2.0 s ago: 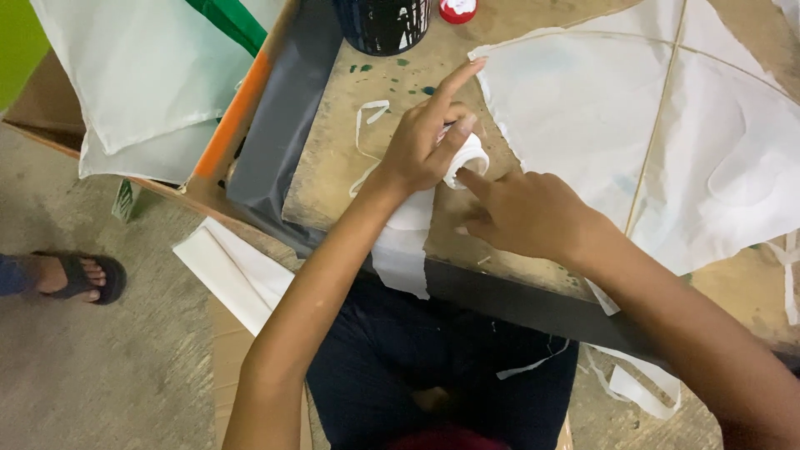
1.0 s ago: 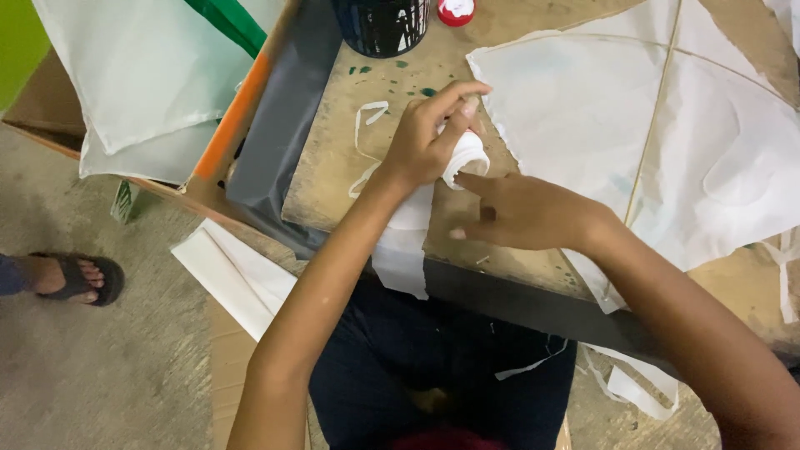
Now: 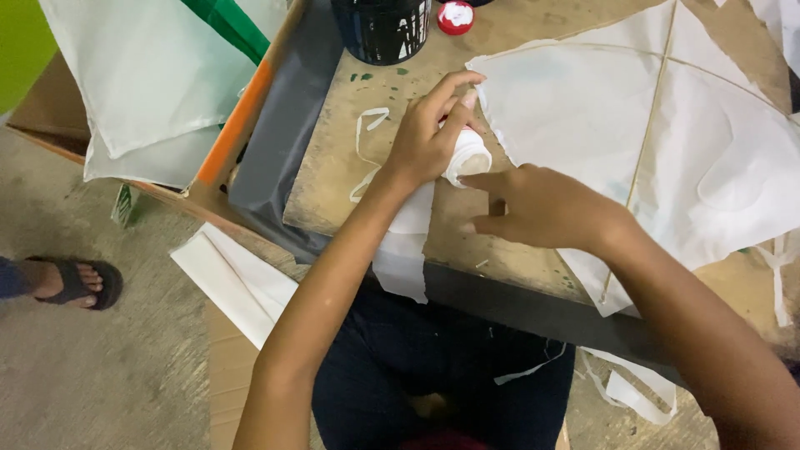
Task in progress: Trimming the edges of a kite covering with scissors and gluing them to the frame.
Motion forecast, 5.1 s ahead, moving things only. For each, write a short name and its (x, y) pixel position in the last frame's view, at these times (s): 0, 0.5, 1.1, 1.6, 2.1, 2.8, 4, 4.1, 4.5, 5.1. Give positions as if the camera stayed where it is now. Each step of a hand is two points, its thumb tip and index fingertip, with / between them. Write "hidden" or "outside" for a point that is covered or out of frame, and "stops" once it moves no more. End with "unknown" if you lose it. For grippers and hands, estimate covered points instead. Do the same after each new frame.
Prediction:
white glue jar with red label: (465, 150) (460, 143) (427, 129) (409, 104) stops
left hand: (469, 103)/(485, 83) (457, 91)/(468, 67) (470, 115)/(468, 91) (514, 153)/(532, 118) (504, 145)/(521, 104) (503, 139)/(518, 94) (515, 152)/(521, 93) (513, 151)/(520, 94) (513, 153)/(520, 91) (500, 111)/(513, 73)
right hand: (477, 226)/(470, 184) (485, 216)/(469, 174) (552, 210)/(542, 163) (544, 235)/(527, 198) (518, 226)/(526, 176) (530, 254)/(535, 213) (514, 244)/(524, 189) (512, 248)/(525, 192) (529, 277)/(537, 235) (550, 254)/(537, 203)

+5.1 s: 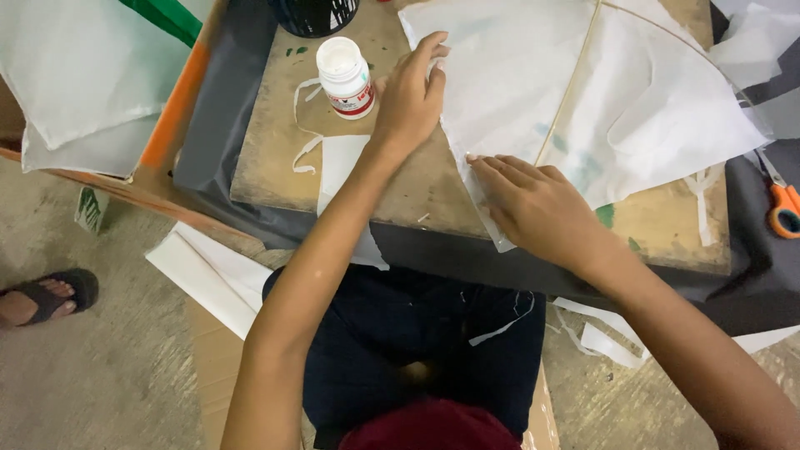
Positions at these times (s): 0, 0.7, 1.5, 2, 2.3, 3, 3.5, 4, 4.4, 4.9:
white glue jar with red label: (345, 79) (345, 79) (371, 86) (407, 104) (406, 106) (412, 110) (411, 107) (411, 108) (413, 108) (386, 82)
white kite with bamboo frame: (578, 90) (561, 87) stops
left hand: (436, 74)/(441, 34) (376, 67)/(374, 39) (333, 38)/(356, 25) (406, 73)/(409, 33) (399, 68)/(411, 38) (409, 61)/(424, 41) (408, 58)/(420, 35) (408, 59)/(424, 39) (408, 59)/(424, 41) (345, 26)/(366, 4)
right hand: (494, 206)/(474, 158) (431, 124)/(416, 78) (395, 123)/(382, 85) (429, 157)/(430, 126) (440, 167)/(420, 129) (444, 160)/(431, 118) (425, 173)/(426, 117) (428, 176)/(424, 120) (430, 178)/(426, 133) (453, 147)/(430, 114)

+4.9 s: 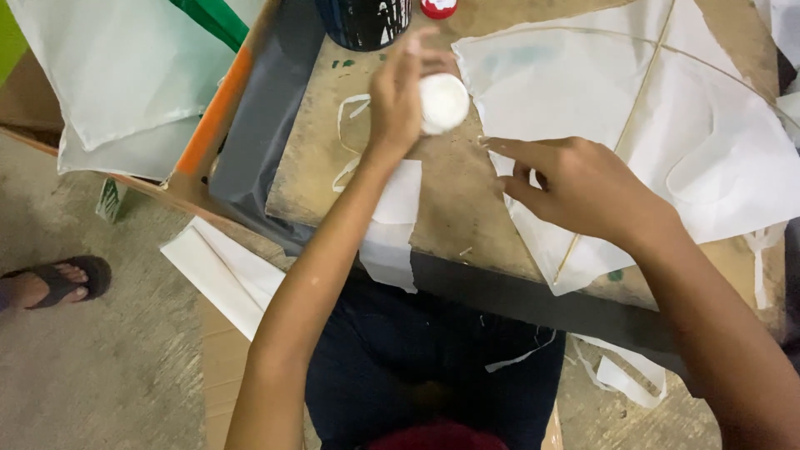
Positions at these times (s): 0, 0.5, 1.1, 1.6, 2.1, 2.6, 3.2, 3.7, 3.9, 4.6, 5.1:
white glue jar with red label: (441, 105) (406, 94) (406, 94) (406, 94) (406, 94) (406, 94) (406, 94) (406, 94) (406, 94) (406, 94) (409, 101)
white kite with bamboo frame: (632, 134) (637, 129) (657, 113) (649, 113) (653, 113) (646, 108) (639, 108) (634, 108) (640, 109) stops
left hand: (412, 48)/(435, 26) (429, 66)/(410, 22) (505, 135)/(525, 114) (508, 148)/(517, 130) (510, 151)/(531, 129) (498, 154)/(524, 120) (500, 153)/(515, 129) (502, 152)/(519, 121) (507, 150)/(526, 115) (458, 115)/(468, 84) (369, 51)/(399, 45)
right hand: (510, 183)/(489, 146) (518, 206)/(516, 177) (551, 176)/(542, 158) (529, 207)/(534, 173) (534, 209)/(543, 173) (521, 226)/(531, 182) (538, 255)/(539, 213) (522, 251)/(532, 193) (535, 254)/(545, 207) (510, 182)/(503, 137) (420, 120)/(399, 80)

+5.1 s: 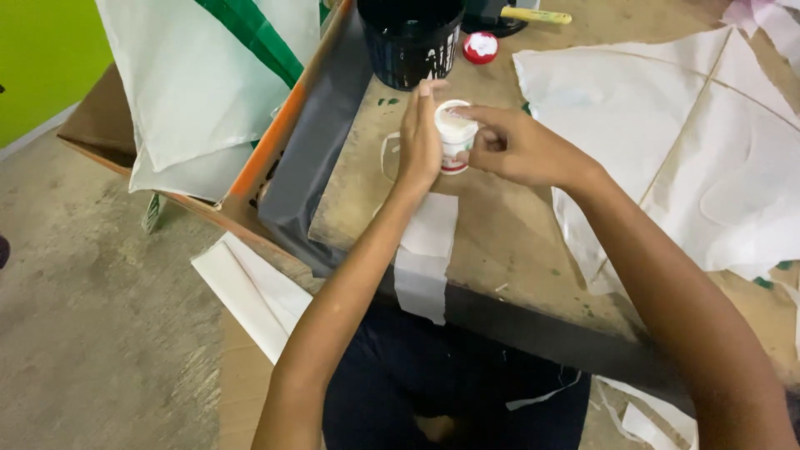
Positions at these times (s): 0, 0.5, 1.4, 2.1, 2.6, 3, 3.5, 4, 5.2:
white glue jar with red label: (454, 138) (461, 135) (458, 140) (459, 146) (456, 147) (457, 150) (469, 143) (463, 146) (472, 158)
left hand: (422, 92)/(448, 87) (432, 90)/(452, 80) (431, 90)/(456, 79) (440, 89)/(461, 68) (443, 89)/(458, 75) (445, 92)/(461, 78) (437, 93)/(455, 89) (426, 100)/(452, 84) (455, 144)/(475, 109)
right hand: (468, 159)/(449, 120) (492, 178)/(469, 131) (489, 170)/(473, 131) (483, 182)/(477, 138) (492, 183)/(490, 150) (488, 182)/(475, 139) (503, 158)/(486, 122) (494, 200)/(467, 154) (490, 214)/(477, 170)

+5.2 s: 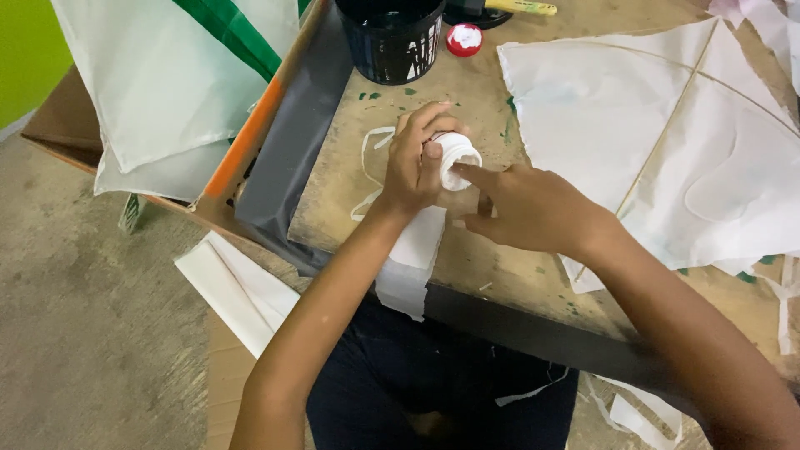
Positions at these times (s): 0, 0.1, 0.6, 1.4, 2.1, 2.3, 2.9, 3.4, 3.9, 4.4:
white glue jar with red label: (454, 159) (455, 160) (437, 138) (407, 109) stops
white kite with bamboo frame: (656, 145) (656, 145) (656, 145) (668, 164) (644, 168) (642, 172) (644, 169) (646, 168) (648, 168) (643, 176)
left hand: (434, 146)/(454, 109) (434, 146)/(454, 109) (398, 106)/(415, 76) (530, 185)/(549, 162) (526, 201)/(520, 196) (524, 198)/(522, 192) (535, 203)/(521, 197) (533, 201)/(521, 195) (541, 210)/(526, 192) (542, 203)/(527, 181)
right hand: (473, 217)/(459, 171) (477, 217)/(466, 177) (509, 184)/(489, 151) (561, 255)/(556, 217) (530, 279)/(538, 231) (529, 298)/(546, 251) (548, 287)/(550, 244) (528, 316)/(549, 255) (532, 312)/(554, 245) (530, 310)/(555, 250)

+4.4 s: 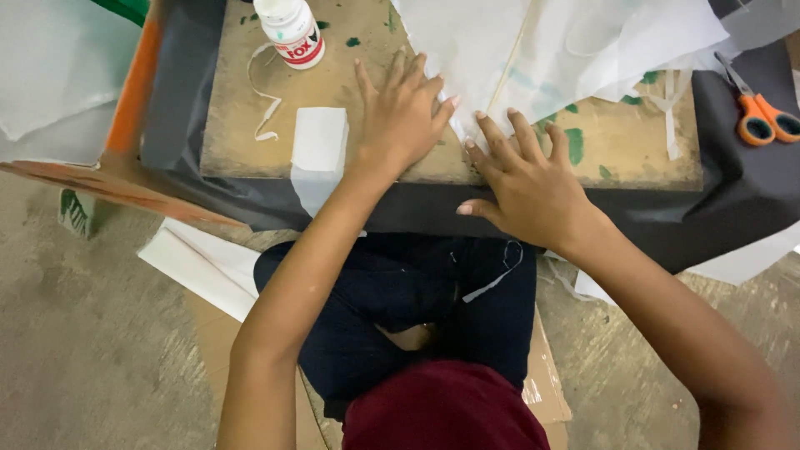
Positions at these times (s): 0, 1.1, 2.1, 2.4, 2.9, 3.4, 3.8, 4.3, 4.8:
white kite with bamboo frame: (529, 35) (566, 31) outside outside (557, 1) (557, 4) (561, 7) (558, 8) outside
left hand: (454, 99)/(439, 84) (495, 121)/(514, 84) (521, 122)/(538, 98) (525, 102)/(541, 91) (504, 93)/(506, 94) (506, 90)/(516, 79) (500, 88)/(515, 70) (501, 85)/(524, 59) (470, 86)/(490, 51)
right hand: (461, 203)/(472, 140) (592, 161)/(571, 101) (591, 130)/(599, 97) (599, 131)/(603, 98) (588, 139)/(590, 101) (592, 138)/(591, 96) (596, 139)/(591, 102) (603, 119)/(588, 79) (539, 100)/(536, 59)

